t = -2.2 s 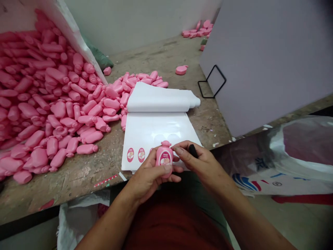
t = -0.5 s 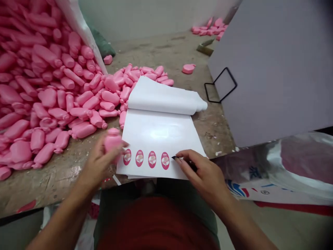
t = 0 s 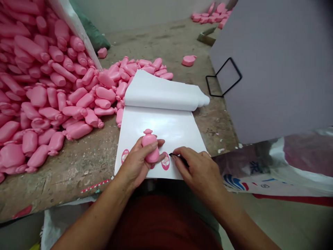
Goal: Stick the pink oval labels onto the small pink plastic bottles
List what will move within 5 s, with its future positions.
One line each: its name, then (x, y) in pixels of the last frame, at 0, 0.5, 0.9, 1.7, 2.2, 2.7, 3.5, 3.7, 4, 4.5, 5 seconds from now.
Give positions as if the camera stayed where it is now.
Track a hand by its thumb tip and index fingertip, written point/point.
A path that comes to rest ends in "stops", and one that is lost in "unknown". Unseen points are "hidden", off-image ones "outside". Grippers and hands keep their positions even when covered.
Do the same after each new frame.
small pink plastic bottle: (150, 147) (150, 147) (149, 147) (148, 147) (160, 158) (165, 168) stops
black pen-shaped tool: (181, 159) (180, 158) (180, 157) (176, 175) (199, 164) (193, 164) (190, 161) (190, 161) (189, 160) stops
pink oval label: (165, 161) (165, 161) (165, 161) (164, 163) (183, 174) (171, 174) (170, 172) stops
left hand: (157, 142)/(154, 137) (158, 142)/(154, 136) (155, 140)/(152, 136) (153, 139)/(151, 134) (158, 145)/(163, 141) (151, 147)/(170, 148) (161, 151)/(170, 148) (160, 152)/(170, 150) (164, 155)/(170, 148) (174, 164)/(172, 147) (166, 159)/(169, 147)
right hand: (176, 155)/(174, 157) (175, 154)/(174, 157) (174, 155)/(172, 156) (168, 176)/(162, 159) (179, 164)/(183, 157) (176, 164)/(184, 152) (175, 164)/(181, 150) (174, 162)/(180, 151) (172, 161)/(178, 149) stops

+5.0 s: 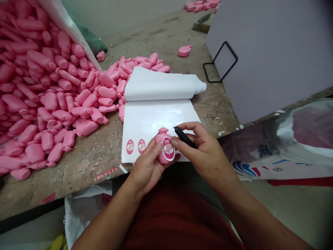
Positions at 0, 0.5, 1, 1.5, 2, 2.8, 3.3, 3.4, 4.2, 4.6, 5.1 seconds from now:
black pen-shaped tool: (184, 138) (182, 142) (188, 141) (185, 145) (185, 145) (183, 144) (186, 142) (187, 140) stops
left hand: (165, 140)/(168, 131) (165, 139)/(168, 132) (160, 137)/(162, 130) (163, 137)/(165, 130) (165, 134)/(166, 128) (167, 135)/(168, 127) (168, 133)/(168, 126) (165, 132)/(168, 126) (161, 130)/(164, 125) stops
right hand: (170, 139)/(175, 131) (170, 142)/(170, 138) (175, 141)/(171, 142) (168, 149)/(174, 154) (170, 148)/(174, 149) (166, 148)/(169, 151) (167, 147)/(168, 144) (167, 147)/(168, 143) (166, 144)/(174, 136) stops

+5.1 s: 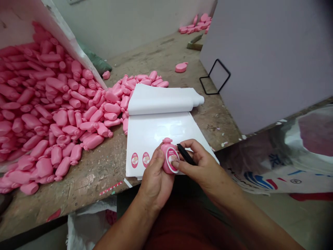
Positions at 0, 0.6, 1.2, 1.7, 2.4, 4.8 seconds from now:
small pink plastic bottle: (169, 156) (167, 157) (164, 154) (154, 150) (155, 153) hidden
black pen-shaped tool: (186, 154) (183, 157) (180, 158) (176, 160) (192, 155) (175, 158)
pink oval label: (173, 160) (171, 160) (169, 158) (157, 155) (155, 154) hidden
left hand: (163, 146)/(169, 143) (162, 146)/(167, 142) (170, 152)/(166, 141) (158, 149)/(155, 138) (167, 163)/(156, 140) unknown
right hand: (169, 158)/(177, 151) (168, 162)/(177, 151) (167, 159)/(173, 152) (163, 160)/(164, 147) (174, 155)/(174, 152) (167, 157)/(165, 158)

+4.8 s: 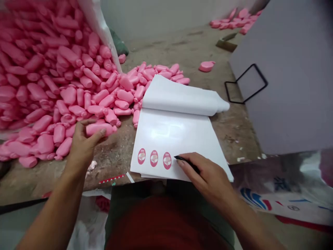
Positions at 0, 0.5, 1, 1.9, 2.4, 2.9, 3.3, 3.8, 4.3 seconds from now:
small pink plastic bottle: hidden (156, 134) (154, 135) (155, 140) (154, 141) (171, 153) (175, 159) stops
black pen-shaped tool: (188, 163) (184, 160) (183, 160) (185, 162) (184, 163) (203, 160) stops
pink oval label: (167, 160) (167, 160) (167, 160) (167, 160) (167, 161) (175, 161) stops
right hand: (181, 160)/(176, 160) (177, 155)/(176, 158) (178, 156)/(177, 159) (178, 158)/(178, 159) (172, 158)/(180, 164) (180, 155)/(188, 164) stops

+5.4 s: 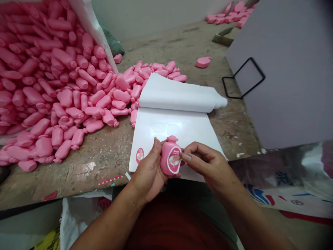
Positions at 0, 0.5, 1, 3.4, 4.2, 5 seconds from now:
small pink plastic bottle: (78, 139) (78, 139) (78, 139) hidden (149, 145) (141, 136)
black pen-shaped tool: hidden hidden hidden (183, 151) (180, 159) (172, 157)
left hand: (157, 137)/(177, 140) (156, 135)/(175, 140) (158, 137)/(176, 139) (86, 136)/(83, 131) (155, 150)/(157, 138) (147, 134)/(148, 132)
right hand: (178, 153)/(185, 160) (176, 153)/(183, 161) (175, 154)/(182, 160) (181, 156)/(175, 154) (172, 156)/(167, 156) (168, 153)/(167, 157)

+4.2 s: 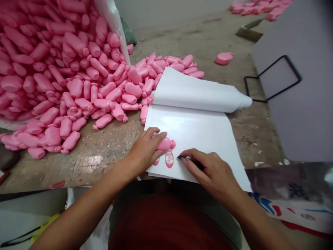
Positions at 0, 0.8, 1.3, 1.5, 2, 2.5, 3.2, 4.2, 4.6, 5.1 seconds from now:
small pink plastic bottle: (164, 144) (155, 134) (154, 134) (155, 135) (154, 135) (156, 136) (156, 136) (190, 162) (191, 164) (194, 163)
black pen-shaped tool: (194, 162) (186, 160) (186, 159) (186, 159) (185, 160) (202, 157) hidden (215, 167) (215, 168) (216, 163)
pink oval label: (169, 160) (169, 160) (169, 160) (169, 160) (169, 160) (169, 160) (182, 160) (183, 163) (183, 162) (186, 158)
left hand: (167, 150)/(170, 137) (159, 133)/(161, 130) (160, 133)/(161, 128) (161, 133)/(161, 127) (157, 132)/(159, 129) (159, 134)/(159, 128) (161, 135)/(160, 127) (169, 136)/(188, 143) (170, 137)/(190, 142) (186, 152)/(191, 139)
right hand: (185, 158)/(179, 158) (181, 154)/(179, 158) (181, 154)/(180, 156) (180, 153)/(179, 155) (177, 154)/(180, 158) (182, 152)/(191, 160) (183, 155)/(196, 166) (188, 158)/(197, 168) (188, 158)/(197, 168) (189, 155)/(198, 163)

